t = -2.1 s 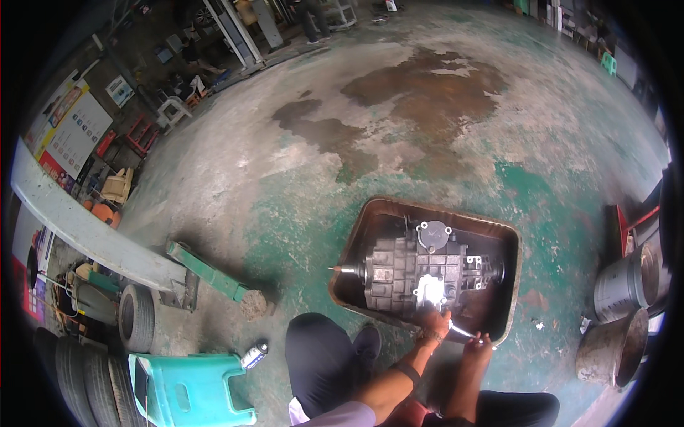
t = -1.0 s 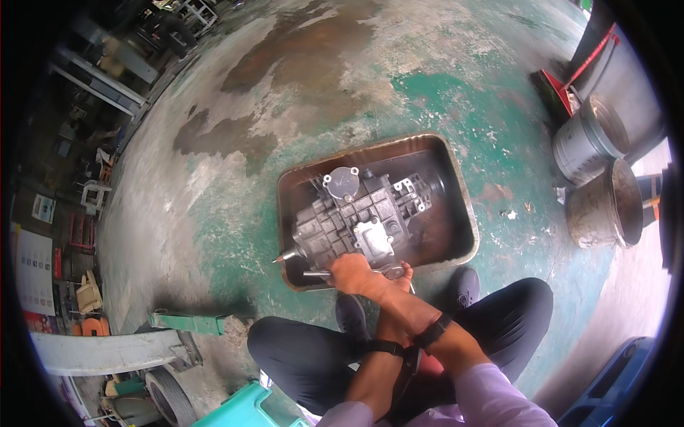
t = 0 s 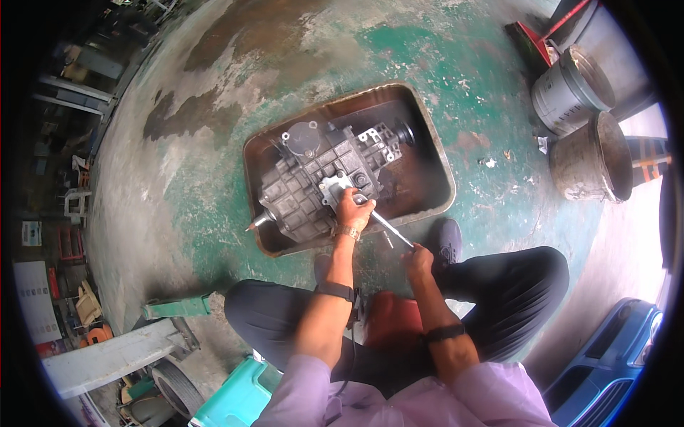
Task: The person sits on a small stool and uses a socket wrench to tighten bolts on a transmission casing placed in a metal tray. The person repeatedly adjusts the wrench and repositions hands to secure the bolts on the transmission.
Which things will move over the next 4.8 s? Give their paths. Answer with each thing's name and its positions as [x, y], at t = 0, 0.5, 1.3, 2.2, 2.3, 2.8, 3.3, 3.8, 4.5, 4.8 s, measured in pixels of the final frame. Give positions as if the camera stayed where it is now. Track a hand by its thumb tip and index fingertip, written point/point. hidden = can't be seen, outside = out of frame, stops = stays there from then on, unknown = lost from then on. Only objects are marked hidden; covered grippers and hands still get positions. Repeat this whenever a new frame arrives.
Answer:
chrome ratchet wrench: [386, 224] [385, 233] [384, 158] [330, 208] [328, 215] [353, 225] [351, 226] [360, 206] [367, 198] [369, 246]
left hand: [376, 202]/[357, 191] [374, 189]/[359, 188] [355, 189]/[366, 196] [348, 205]/[365, 194] [349, 207]/[365, 194] [372, 211]/[382, 205] [345, 251]/[349, 250] [364, 202]/[339, 193] [373, 197]/[355, 194] [372, 193]/[354, 193]
right hand: [417, 243]/[412, 243] [400, 253]/[396, 255] [382, 133]/[386, 131] [302, 223]/[301, 212] [306, 231]/[307, 228] [341, 263]/[338, 259] [335, 257]/[339, 256] [335, 259]/[335, 255] [339, 279]/[334, 275] [361, 255]/[348, 261]

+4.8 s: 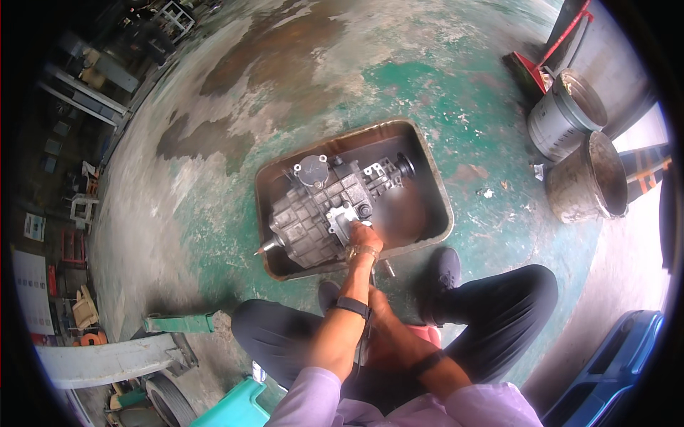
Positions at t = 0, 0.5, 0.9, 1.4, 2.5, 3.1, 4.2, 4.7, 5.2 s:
chrome ratchet wrench: [372, 273] [398, 241] [394, 195] [329, 209] [371, 240] [375, 237] [406, 234] [399, 197] [334, 243]
left hand: [375, 223]/[358, 223] [371, 217]/[370, 235] [362, 219]/[378, 240] [359, 247]/[365, 248] [381, 243]/[370, 245] [383, 236]/[364, 232] [382, 221]/[375, 218] [373, 226]/[368, 222] [371, 243]/[377, 244]
right hand: [364, 282]/[351, 287] [428, 232]/[418, 237] [394, 167]/[397, 175] [305, 217]/[315, 195] [347, 288]/[341, 292] [389, 271]/[376, 269] [434, 225]/[432, 230] [404, 173]/[407, 173] [302, 244]/[305, 243]

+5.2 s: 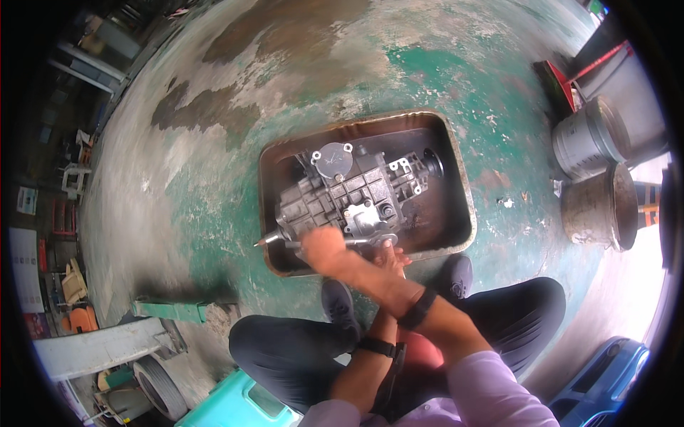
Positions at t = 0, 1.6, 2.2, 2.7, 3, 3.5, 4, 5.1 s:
chrome ratchet wrench: [347, 242] [385, 266] [378, 254] [405, 232] [412, 203] [360, 210] [350, 246] [375, 277]
left hand: [387, 245]/[393, 246] [386, 227]/[375, 218] [374, 213]/[362, 209] [374, 204]/[364, 212] [369, 211]/[366, 216] [372, 232]/[379, 235] [359, 277]/[363, 275] [392, 231]/[374, 216]
right hand: [312, 242]/[315, 240] [395, 286]/[377, 286] [394, 273]/[376, 272] [421, 227]/[414, 230] [432, 180]/[433, 187] [317, 189]/[325, 177] [312, 277]/[315, 272] [358, 316]/[360, 314]

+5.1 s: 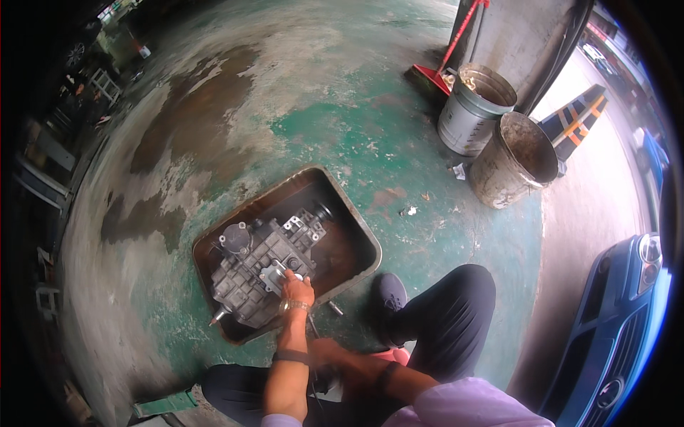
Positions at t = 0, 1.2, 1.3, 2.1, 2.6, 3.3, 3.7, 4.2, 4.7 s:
chrome ratchet wrench: [311, 320] [306, 238] [302, 241] [260, 283] [287, 302] [330, 303] [338, 296] [343, 265] [297, 239]
left hand: [307, 278]/[289, 271] [299, 272]/[315, 279] [300, 273]/[316, 279] [304, 295]/[314, 295] [265, 295]/[264, 298] [316, 272]/[299, 270] [312, 266]/[296, 269] [311, 260]/[303, 270] [300, 270]/[307, 269]
right hand: [314, 358]/[317, 356] [298, 222]/[304, 219] [288, 221]/[295, 217] [255, 286]/[253, 282] [279, 336]/[278, 327] [329, 341]/[333, 337] [336, 306]/[334, 309] [343, 255]/[344, 262] [287, 239]/[287, 232]

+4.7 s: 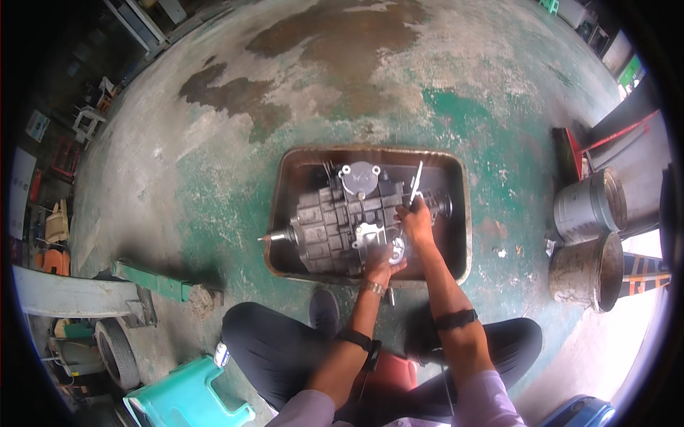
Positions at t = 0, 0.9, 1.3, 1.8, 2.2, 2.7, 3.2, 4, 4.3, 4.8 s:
chrome ratchet wrench: [407, 213] [398, 301] [388, 297] [382, 296] [397, 287] [388, 237] [336, 277] hidden hidden hidden
slim metal socket wrench: hidden hidden hidden hidden hidden hidden hidden [385, 298] [434, 326] [446, 374]
left hand: [390, 243]/[395, 246] [379, 284]/[366, 274] [377, 273]/[363, 264] [379, 267]/[363, 265] [371, 259]/[358, 262] [359, 260]/[363, 267] [339, 293]/[347, 289] [364, 307]/[361, 309] [371, 277]/[362, 277] [365, 264]/[355, 260]
right hand: [400, 208]/[403, 201] [413, 296]/[406, 298] [400, 296]/[390, 293] [393, 298]/[380, 298] [410, 286]/[403, 287] [392, 220]/[396, 223] [308, 278]/[309, 278] [370, 303]/[372, 302] [412, 325]/[415, 320] [431, 377]/[434, 362]

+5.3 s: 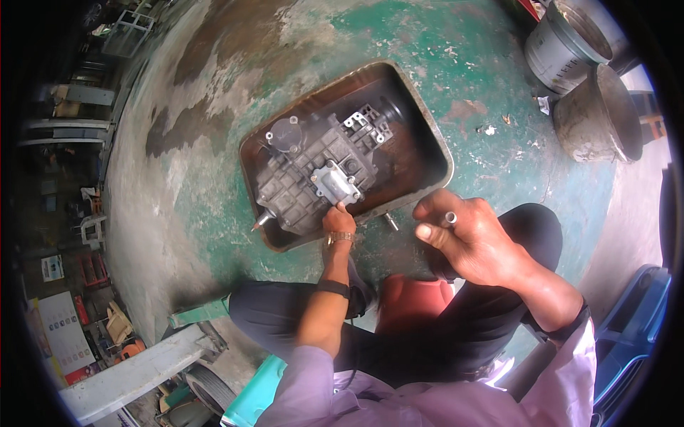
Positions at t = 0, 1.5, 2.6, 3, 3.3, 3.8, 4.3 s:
slim metal socket wrench: [449, 220] [424, 220] [425, 219] [426, 218] [424, 219] [428, 218] [430, 219]
left hand: [342, 203]/[339, 210] [316, 180]/[310, 181] [315, 176]/[307, 180] [315, 175]/[308, 181] [317, 178]/[311, 184] [363, 195]/[352, 192] [361, 191]/[351, 193]

